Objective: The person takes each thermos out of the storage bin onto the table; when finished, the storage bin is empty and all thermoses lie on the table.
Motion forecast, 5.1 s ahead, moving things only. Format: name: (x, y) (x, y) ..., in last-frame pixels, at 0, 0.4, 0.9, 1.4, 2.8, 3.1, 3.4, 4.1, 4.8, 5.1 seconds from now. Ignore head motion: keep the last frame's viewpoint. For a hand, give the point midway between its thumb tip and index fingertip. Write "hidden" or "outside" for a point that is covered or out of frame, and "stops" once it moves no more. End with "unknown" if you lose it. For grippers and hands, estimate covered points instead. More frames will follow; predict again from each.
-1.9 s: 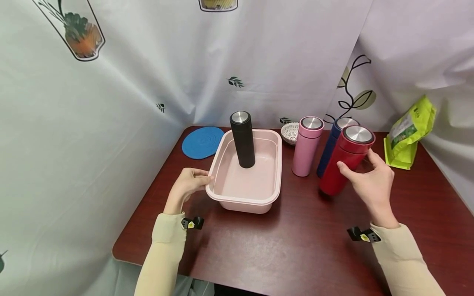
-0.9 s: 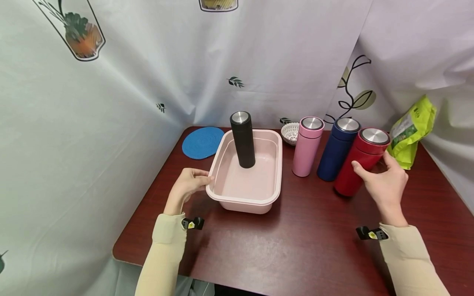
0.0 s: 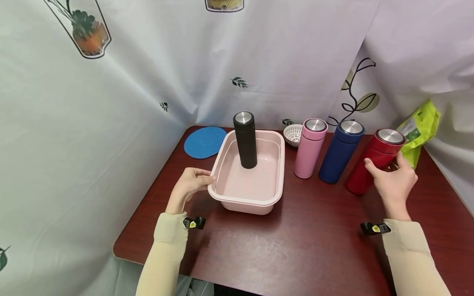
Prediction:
right hand: (378, 153) (382, 150) (387, 149) (399, 155) (373, 153) (364, 150) (352, 147) (324, 140) (298, 140) (290, 142)

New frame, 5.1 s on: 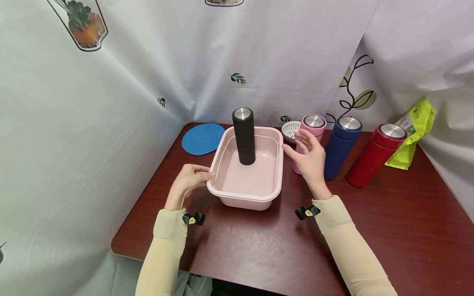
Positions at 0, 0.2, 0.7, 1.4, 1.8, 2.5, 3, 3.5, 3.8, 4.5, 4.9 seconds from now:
right hand: (289, 138) (284, 138) (277, 136) (267, 136) (264, 133) (259, 130) (252, 129) (247, 129) (244, 130) (242, 137) (241, 137)

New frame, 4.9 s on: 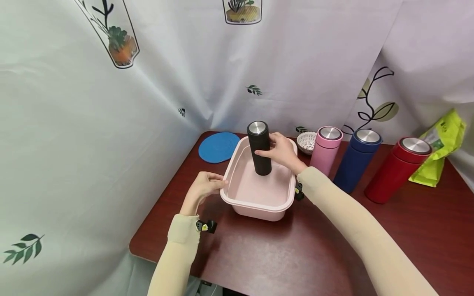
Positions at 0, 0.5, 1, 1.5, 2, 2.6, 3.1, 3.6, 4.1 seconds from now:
black thermos: (260, 149) (262, 147) (268, 143) (270, 141) (283, 136) (311, 134) (331, 138) (345, 143) (355, 152)
right hand: (256, 146) (258, 144) (264, 139) (267, 139) (281, 131) (310, 127) (332, 130) (346, 136) (356, 146)

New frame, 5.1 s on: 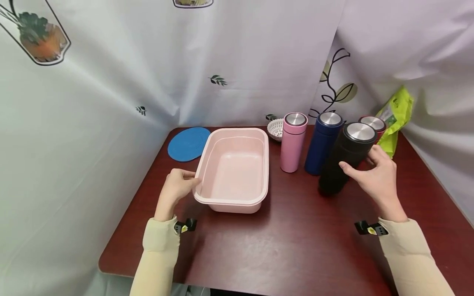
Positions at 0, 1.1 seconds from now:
black thermos: (345, 160) (384, 166)
right hand: (347, 155) (387, 162)

